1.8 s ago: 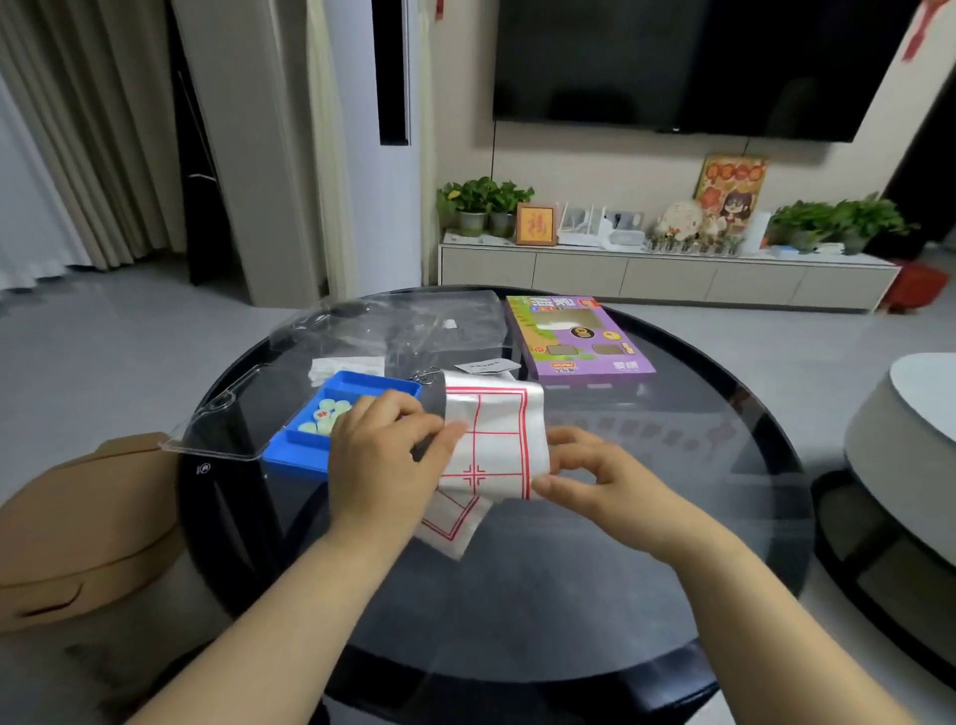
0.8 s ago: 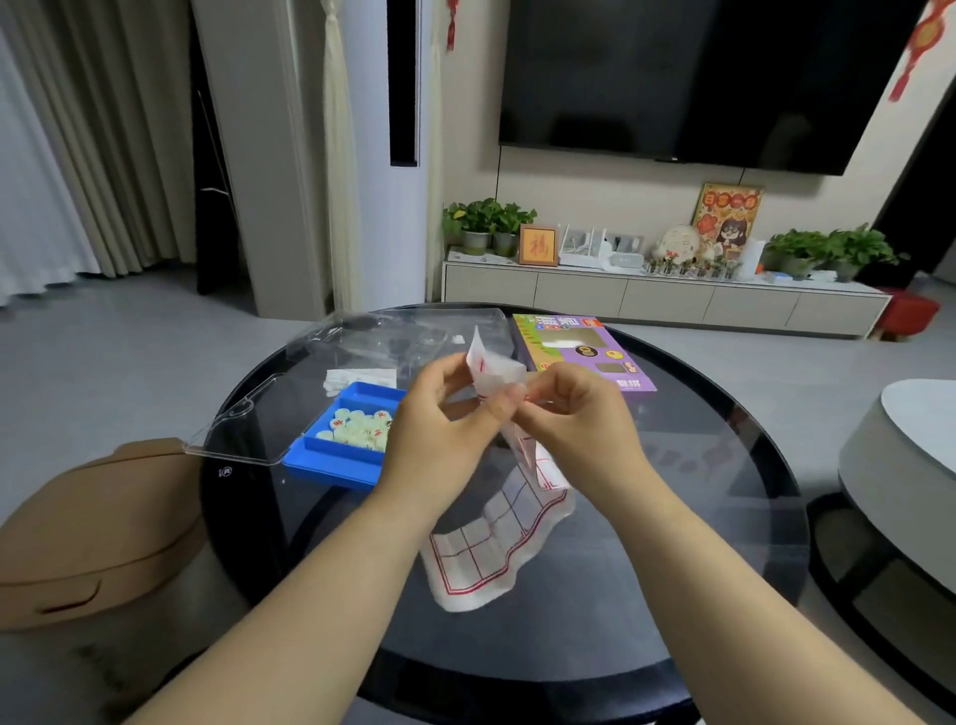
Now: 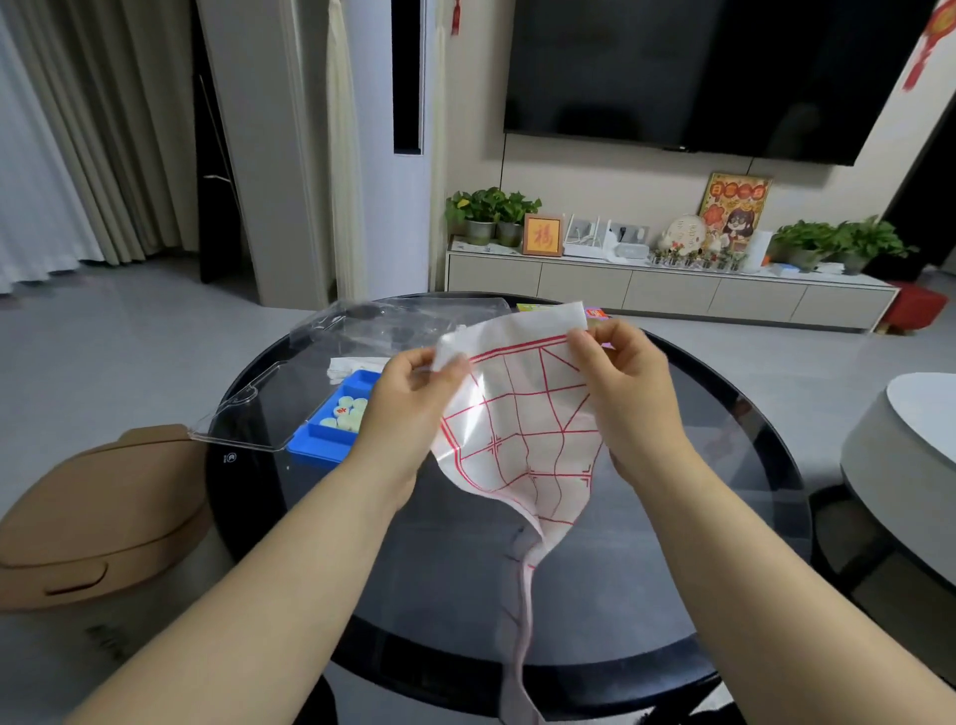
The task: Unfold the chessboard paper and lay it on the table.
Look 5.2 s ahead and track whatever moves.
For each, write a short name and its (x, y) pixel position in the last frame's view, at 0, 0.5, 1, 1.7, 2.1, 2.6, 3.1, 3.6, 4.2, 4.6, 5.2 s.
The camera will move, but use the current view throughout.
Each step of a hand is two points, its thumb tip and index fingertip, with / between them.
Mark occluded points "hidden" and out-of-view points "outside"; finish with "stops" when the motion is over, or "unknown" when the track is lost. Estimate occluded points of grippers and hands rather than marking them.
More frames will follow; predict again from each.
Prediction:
white chessboard paper with red grid: (523, 448) (535, 519) (510, 551) (502, 491) (519, 399) (544, 330) (544, 495) (560, 509) (554, 506) (556, 523) (550, 517)
left hand: (464, 353)/(452, 346) (422, 378)/(456, 384) (456, 386)/(455, 391) (455, 391)/(460, 393) (376, 330)/(382, 328) (361, 251)/(379, 227) (369, 555)/(421, 549) (516, 547)/(508, 486) (474, 539)/(452, 486) (522, 456)/(531, 429) (494, 434)/(470, 400)
right hand: (567, 324)/(573, 346) (571, 354)/(571, 364) (449, 417)/(463, 420) (504, 405)/(492, 427) (615, 346)/(621, 360) (752, 270)/(765, 255) (681, 598)/(668, 591) (745, 548)/(687, 490) (653, 532)/(663, 494) (528, 454)/(521, 437) (611, 430)/(626, 410)

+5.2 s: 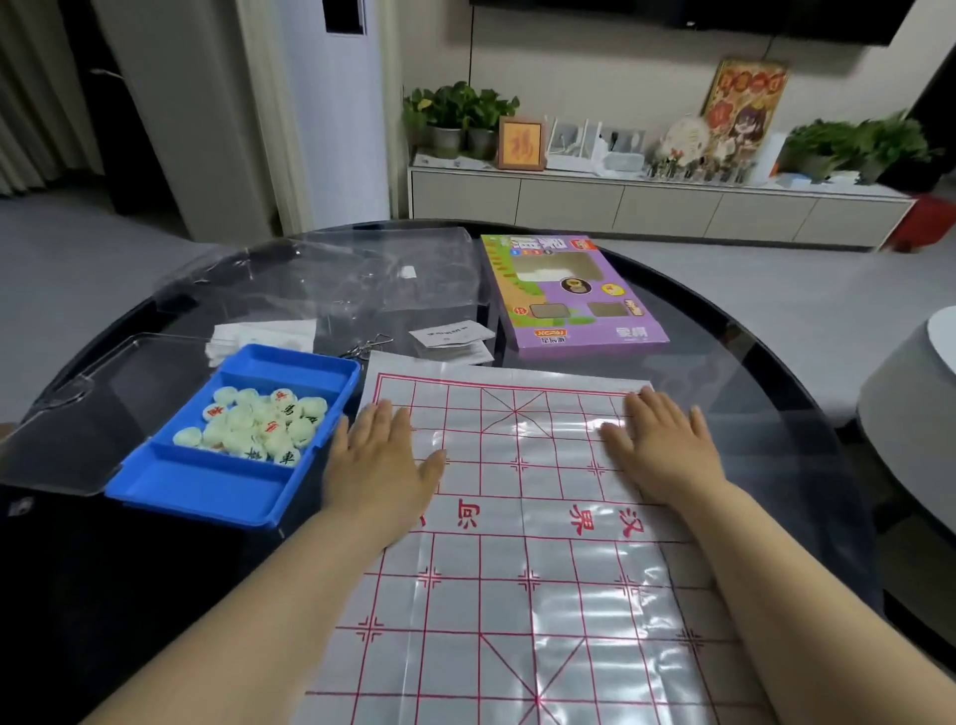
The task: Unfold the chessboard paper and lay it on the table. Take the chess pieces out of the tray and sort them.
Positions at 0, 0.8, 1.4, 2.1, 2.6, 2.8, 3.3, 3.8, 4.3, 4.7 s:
white chessboard paper with red grid: (523, 531) (525, 521) (531, 508) stops
round chess piece with black horse character: hidden hidden hidden hidden hidden (185, 395) (242, 456) (235, 465) stops
left hand: (440, 437)/(407, 385) (430, 409)/(427, 368) (186, 487)/(168, 435) (129, 479)/(108, 426) (130, 477)/(114, 426) (130, 476)/(113, 425) (129, 479)/(112, 428) (110, 473)/(130, 444) (116, 476)/(128, 441) (120, 476)/(129, 440)
right hand: (605, 418)/(625, 385) (570, 413)/(581, 371) (408, 483)/(407, 425) (224, 409)/(201, 377) (208, 401)/(191, 389) (202, 396)/(185, 384) (259, 456)/(247, 441) (178, 425)/(162, 386) (175, 427)/(162, 395) (192, 402)/(185, 398)

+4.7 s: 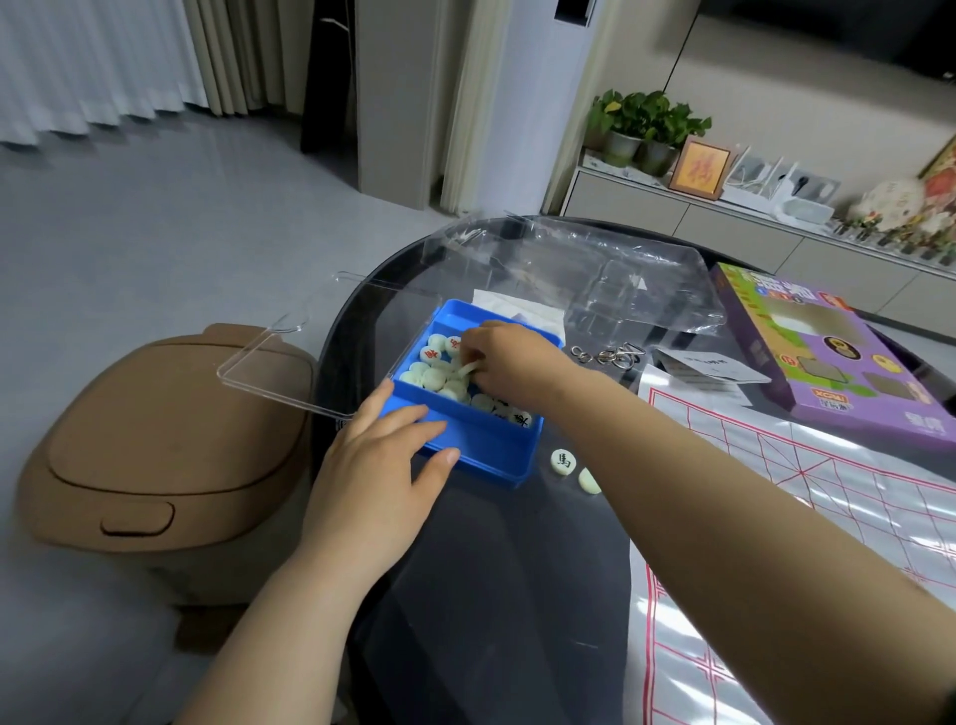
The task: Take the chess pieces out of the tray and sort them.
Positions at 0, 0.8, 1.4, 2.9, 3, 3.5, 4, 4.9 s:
pale round chess piece: (469, 368) (550, 498) (528, 505) stops
left hand: (450, 430)/(442, 393) (447, 432)/(438, 395) (441, 425)/(443, 399) (442, 426)/(451, 414) (441, 424)/(450, 413) (439, 427)/(446, 412) (443, 433)/(449, 416) (452, 442)/(421, 380)
right hand: (477, 368)/(462, 361) (534, 491)/(516, 477) (551, 420)/(533, 393) (457, 371)/(439, 363) (465, 358)/(448, 355) (586, 439)/(569, 422) (445, 381)/(412, 347) (446, 379)/(424, 360)

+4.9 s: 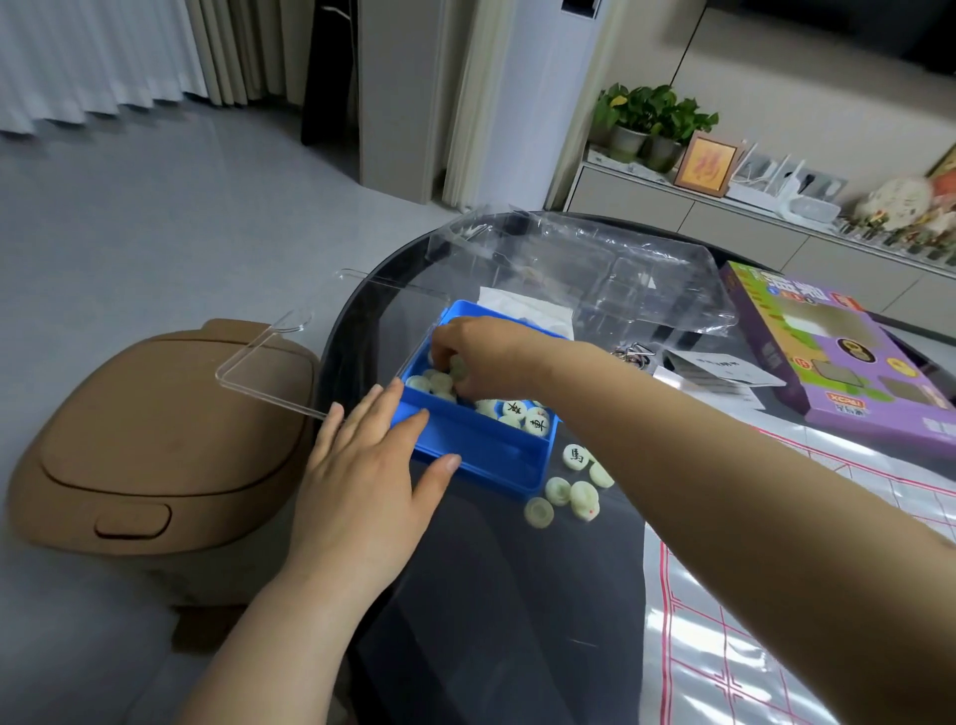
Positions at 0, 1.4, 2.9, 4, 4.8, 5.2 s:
blue tray with clear lid: (478, 395) (486, 394) (463, 387) (458, 380) stops
left hand: (463, 449)/(428, 382) (454, 431)/(436, 375) (443, 422)/(420, 370) (418, 422)/(406, 372) stops
right hand: (453, 381)/(430, 360) (603, 437)/(577, 416) (472, 379)/(456, 382) (591, 462)/(569, 438) (588, 477)/(572, 458) (568, 485)/(551, 462)

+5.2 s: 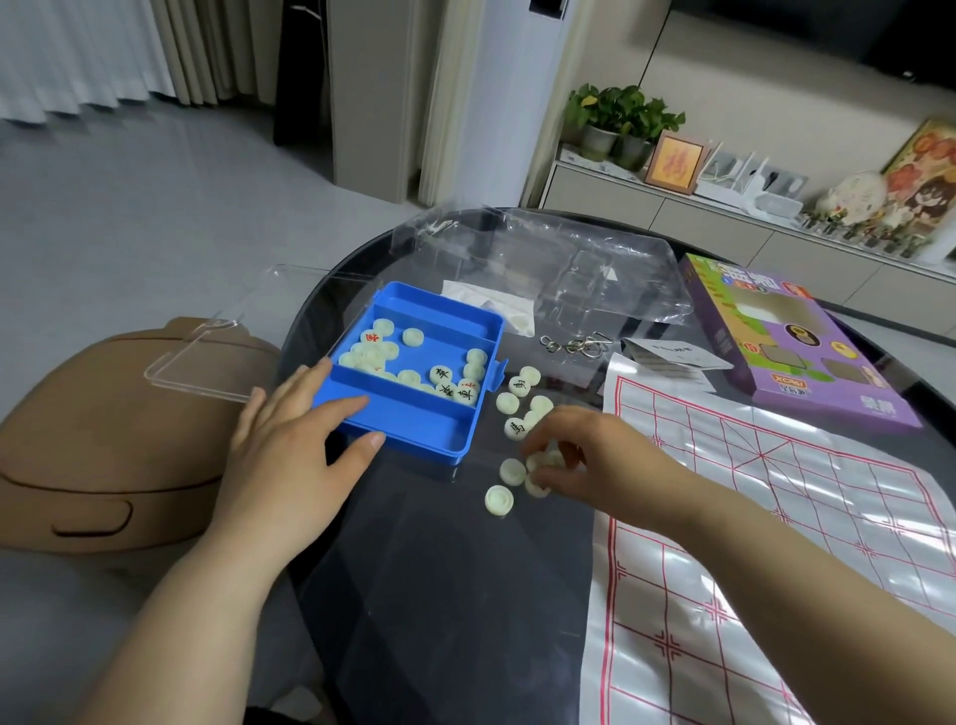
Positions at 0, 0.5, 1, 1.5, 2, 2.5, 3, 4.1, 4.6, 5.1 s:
blue tray with clear lid: (417, 369) (409, 368) (403, 369) (402, 370) (400, 368) (392, 364) (388, 368) (375, 363) (373, 363) (364, 360)
round chess piece with black chariot character: hidden hidden hidden hidden (452, 330) (488, 444) stops
round chess piece with black character: hidden hidden hidden hidden hidden hidden (425, 382) (472, 385) (448, 406) (448, 406)
left hand: (377, 410)/(366, 365) (378, 410)/(367, 362) (377, 403)/(366, 358) (371, 406)/(363, 359) (367, 403)/(359, 362) (357, 405)/(350, 366) (359, 407)/(349, 368) (359, 421)/(375, 369) stops
right hand: (521, 465)/(507, 444) (458, 370)/(436, 342) (417, 384)/(403, 361) (419, 379)/(409, 365) (445, 336)/(433, 328) (458, 377)/(450, 363) (427, 388)/(401, 375) (476, 390)/(465, 389) (481, 393)/(469, 368) (444, 340)/(432, 332)

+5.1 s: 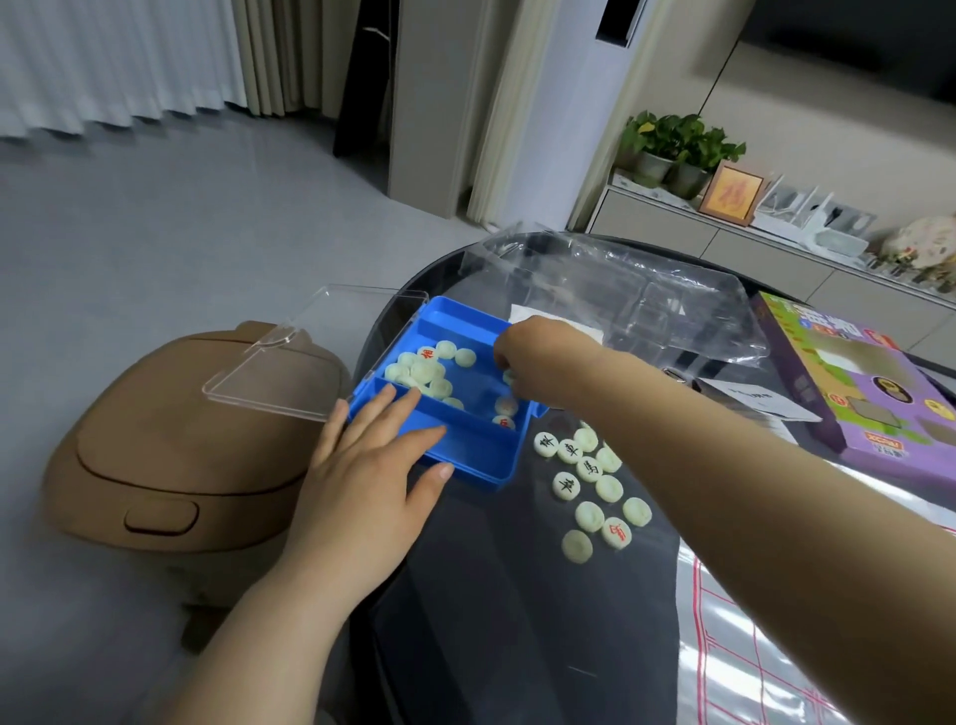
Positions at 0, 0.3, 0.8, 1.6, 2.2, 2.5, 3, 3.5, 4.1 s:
round chess piece with red character: (506, 405) (506, 405) (506, 405) (502, 402) (570, 396) (553, 425) stops
round chess piece with black character: hidden hidden hidden hidden (521, 382) (521, 382) (511, 379) (585, 379) (573, 412)
left hand: (453, 458)/(452, 388) (446, 463)/(454, 394) (448, 464)/(454, 395) (448, 467)/(455, 396) (451, 454)/(449, 386) (448, 456)/(446, 388) (447, 465)/(445, 394) (448, 462)/(444, 405) (452, 463)/(444, 422)
right hand: (517, 368)/(503, 358) (509, 370)/(496, 358) (495, 384)/(477, 377) (499, 410)/(489, 401) (555, 427)/(563, 425) (558, 405)/(560, 398) (506, 371)/(499, 359) (574, 378)/(579, 372) (529, 364)/(511, 352)

